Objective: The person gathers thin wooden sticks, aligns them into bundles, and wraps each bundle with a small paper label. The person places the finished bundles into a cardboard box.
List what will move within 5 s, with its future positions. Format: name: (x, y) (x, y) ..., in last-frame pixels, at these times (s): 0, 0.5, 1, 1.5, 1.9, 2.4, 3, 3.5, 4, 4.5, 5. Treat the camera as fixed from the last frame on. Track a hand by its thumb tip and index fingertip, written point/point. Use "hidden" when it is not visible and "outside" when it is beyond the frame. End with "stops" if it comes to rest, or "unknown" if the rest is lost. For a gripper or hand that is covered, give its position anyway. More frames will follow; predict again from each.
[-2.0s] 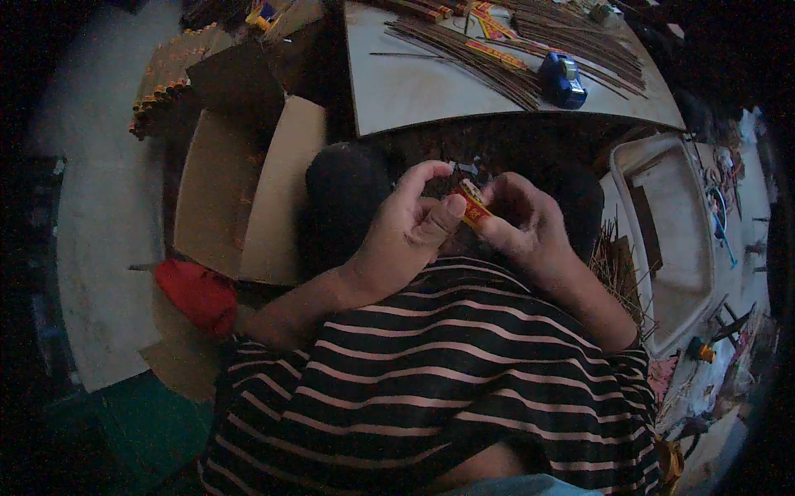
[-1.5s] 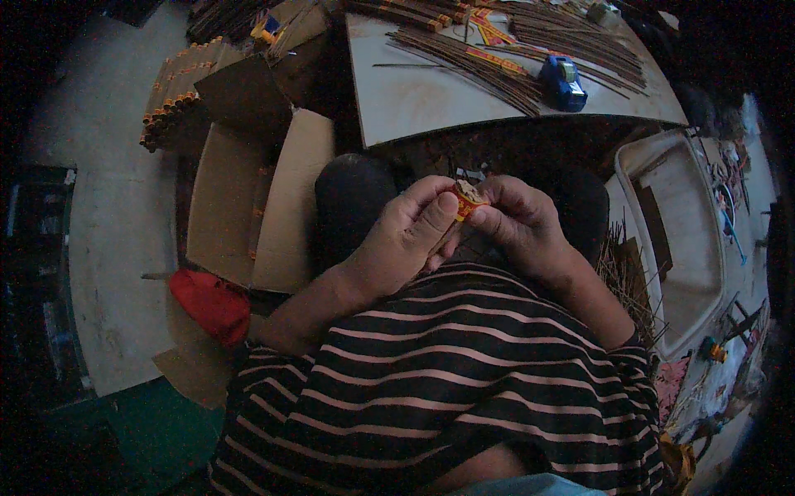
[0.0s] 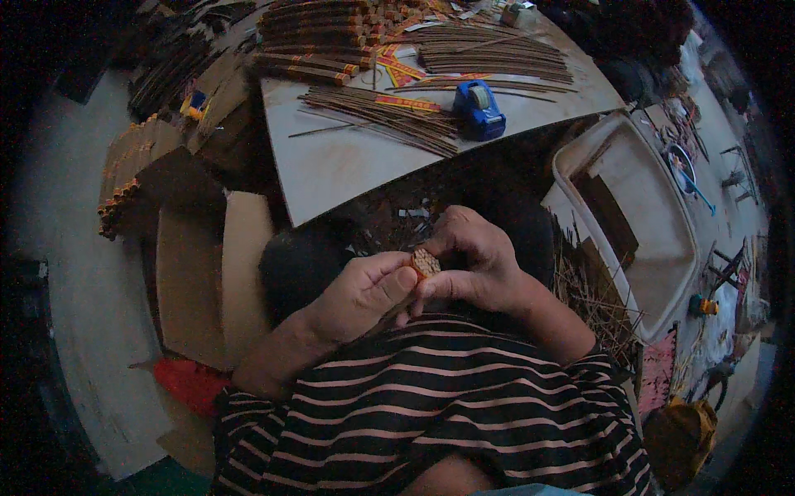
bundle of thin wooden sticks: (412, 280) (415, 181) (423, 142) (424, 142) (421, 140) (414, 144) (338, 280) (333, 301) (338, 302) (350, 309) (353, 310)
red and yellow paper label: (419, 272) (456, 97) (478, 75) (482, 76) (480, 75) (474, 71) (410, 169) (399, 196) (404, 195) (407, 207) (394, 223)
left hand: (414, 271)/(423, 293) (448, 87)/(457, 114) (475, 65)/(475, 87) (481, 68)/(478, 92) (480, 69)/(475, 91) (470, 60)/(469, 82) (397, 160)/(416, 184) (389, 186)/(406, 215) (393, 186)/(412, 216) (390, 205)/(414, 223) (371, 212)/(401, 230)
right hand: (423, 295)/(433, 255) (509, 108)/(510, 111) (495, 121)/(504, 128) (509, 125)/(509, 135) (506, 141)/(506, 152) (504, 161)/(508, 168) (431, 188)/(438, 188) (416, 207)/(427, 209) (413, 207)/(429, 208) (410, 226)/(430, 221) (398, 238)/(419, 209)

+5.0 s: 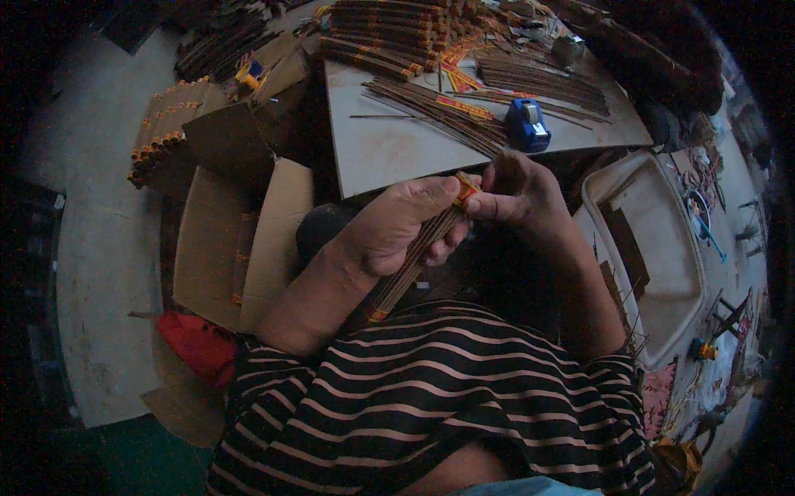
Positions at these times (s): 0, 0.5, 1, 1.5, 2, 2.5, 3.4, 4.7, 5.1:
bundle of thin wooden sticks: (412, 264) (418, 275) (413, 276) (416, 278) (423, 274) (419, 270) (340, 103) (406, 193) (400, 194)
red and yellow paper label: (465, 191) (470, 212) (469, 201) (467, 191) (473, 192) (469, 196) (293, 30) (474, 299) (474, 307)
left hand: (450, 176)/(471, 197) (451, 188)/(479, 224) (452, 185)/(470, 212) (453, 188)/(472, 210) (435, 163)/(474, 199) (446, 170)/(469, 206) (319, 26)/(326, 25) (371, 108)/(374, 92) (355, 77)/(364, 81)
right hand: (466, 204)/(484, 186) (477, 228)/(464, 193) (499, 188)/(484, 149) (470, 198)/(465, 185) (455, 194)/(469, 185) (478, 193)/(463, 178) (487, 167)/(476, 167) (396, 228)/(407, 212) (386, 232)/(404, 226)

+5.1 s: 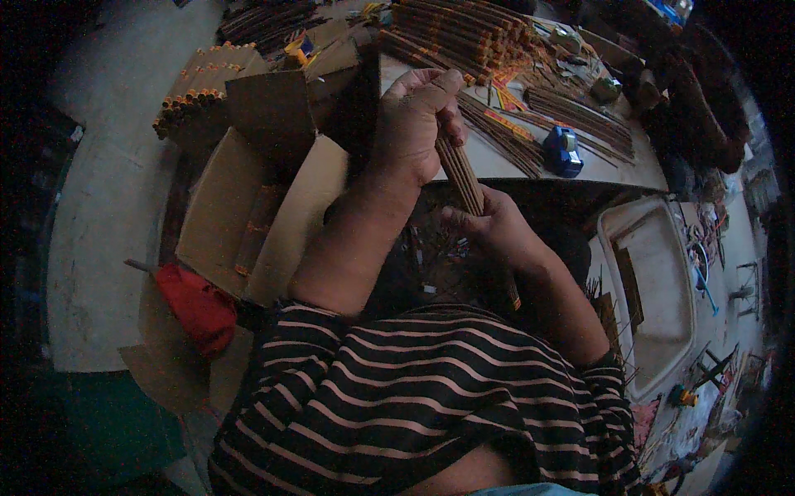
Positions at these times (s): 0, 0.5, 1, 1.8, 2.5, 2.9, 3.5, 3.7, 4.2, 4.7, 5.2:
bundle of thin wooden sticks: (465, 184) (470, 193) (462, 169) (457, 82) (513, 137) (487, 250) (457, 305) (456, 297) (456, 277) (451, 240) (440, 224)
left hand: (452, 69)/(453, 76) (477, 84)/(479, 73) (485, 119)/(467, 124) (501, 63)/(485, 67) (565, 143)/(550, 125) (513, 241)/(511, 224) (479, 263)/(477, 298) (471, 256)/(468, 297) (465, 251)/(464, 286) (451, 226)/(453, 254) (439, 210)/(445, 238)
right hand: (441, 217)/(454, 217) (441, 214)/(446, 206) (438, 197)/(448, 162) (433, 112)/(435, 96) (465, 189)/(472, 135) (506, 216)/(511, 199) (490, 254)/(482, 257) (490, 263)/(477, 251) (475, 260)/(467, 248) (502, 131)/(503, 131) (505, 123)/(511, 125)

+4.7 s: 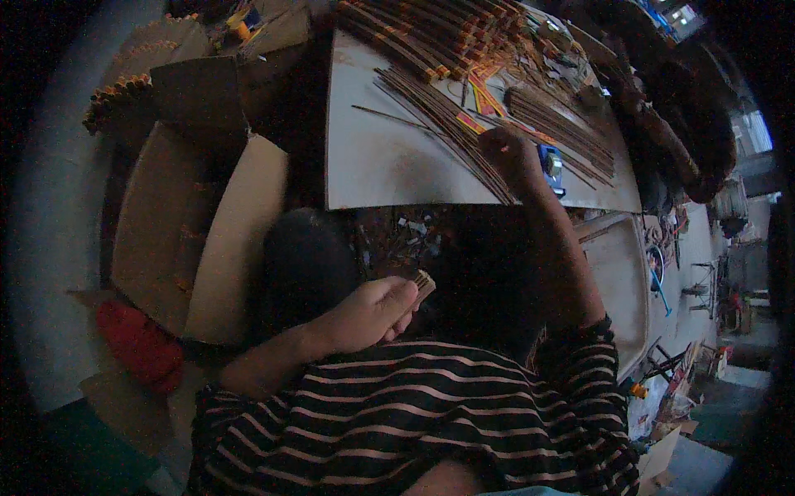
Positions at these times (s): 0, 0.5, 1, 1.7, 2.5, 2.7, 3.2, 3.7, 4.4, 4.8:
bundle of thin wooden sticks: (412, 298) (399, 271) (404, 286) (405, 349) (402, 350) (401, 353) (404, 354) (423, 343) (443, 351) (439, 366)
red and yellow paper label: (472, 124) (476, 119) (531, 103) (426, 319) (424, 320) (424, 322) (425, 326) (437, 324) (454, 333) (459, 343)
left hand: (414, 285)/(414, 310) (400, 256)/(404, 285) (404, 273)/(404, 301) (420, 325)/(425, 326) (408, 321)/(419, 338) (411, 326)/(421, 338) (414, 326)/(423, 343) (429, 332)/(433, 333) (449, 346)/(446, 304) (451, 358)/(442, 293)
right hand: (482, 146)/(482, 143) (482, 126)/(487, 128) (531, 95)/(522, 95) (438, 331)/(441, 330) (428, 335)/(434, 335) (430, 336)/(436, 338) (432, 338)/(443, 336) (444, 334)/(462, 322) (461, 343)/(451, 335) (459, 360)/(449, 341)

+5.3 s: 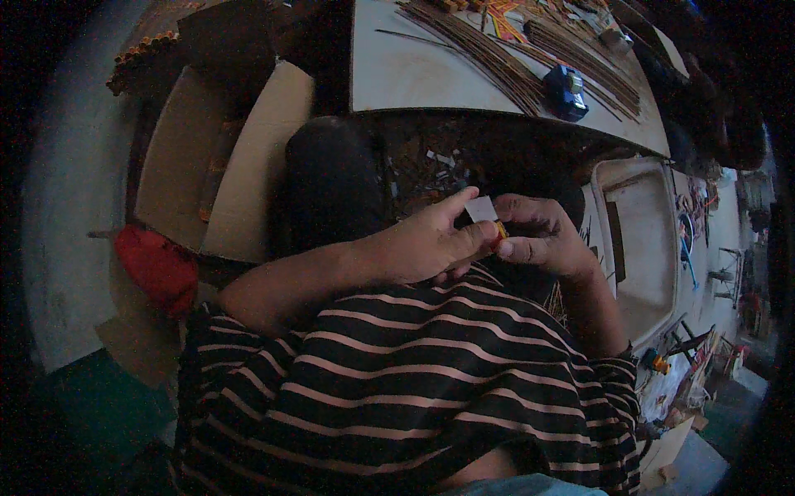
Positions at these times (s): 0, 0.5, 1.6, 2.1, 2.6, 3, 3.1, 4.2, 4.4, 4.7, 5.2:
bundle of thin wooden sticks: (472, 252) (441, 263) (445, 225) (435, 234) (431, 244) (449, 234) (448, 232) (514, 100) stops
red and yellow paper label: (494, 228) (488, 242) (469, 196) (466, 206) (476, 209) (485, 202) (486, 198) (574, 59) stops
left hand: (489, 228)/(477, 200) (471, 233)/(488, 211) (464, 200)/(462, 190) (464, 192)/(468, 216) (473, 197)/(478, 218) (485, 201)/(482, 226) (488, 195)/(483, 223) (575, 49)/(573, 68) stops
right hand: (495, 248)/(486, 234) (494, 250)/(489, 230) (471, 216)/(481, 214) (473, 217)/(479, 210) (477, 227)/(481, 197) (482, 224)/(491, 198) (485, 220)/(494, 195) (574, 104)/(570, 111) (586, 102)/(579, 106) (583, 126)/(577, 130) (574, 127)/(567, 132)

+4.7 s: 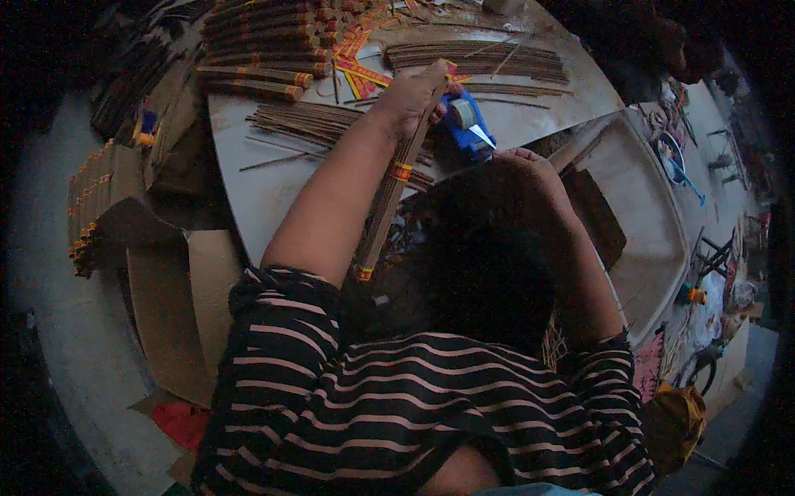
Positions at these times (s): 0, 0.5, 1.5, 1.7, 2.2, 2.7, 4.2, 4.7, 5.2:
bundle of thin wooden sticks: (401, 171) (404, 172) (315, 407) (314, 410) (321, 411) (331, 408) (338, 392) (346, 403) (347, 406)
red and yellow paper label: (447, 71) (451, 72) (355, 319) (354, 324) (357, 325) (357, 330) (360, 326) (364, 328) (371, 343)
left hand: (444, 61)/(455, 82) (449, 64)/(457, 81) (344, 319)/(369, 323) (342, 329)/(370, 330) (348, 335)/(373, 332) (339, 340)/(369, 346) (325, 367)/(347, 285) (351, 351)/(358, 287) (321, 359)/(377, 302)
right hand: (498, 154)/(495, 158) (489, 158)/(484, 166) (375, 344)/(386, 331) (370, 349)/(383, 334) (368, 348)/(387, 332) (367, 347)/(394, 319) (389, 304)/(362, 276) (361, 342)/(361, 312) (364, 354)/(369, 316)

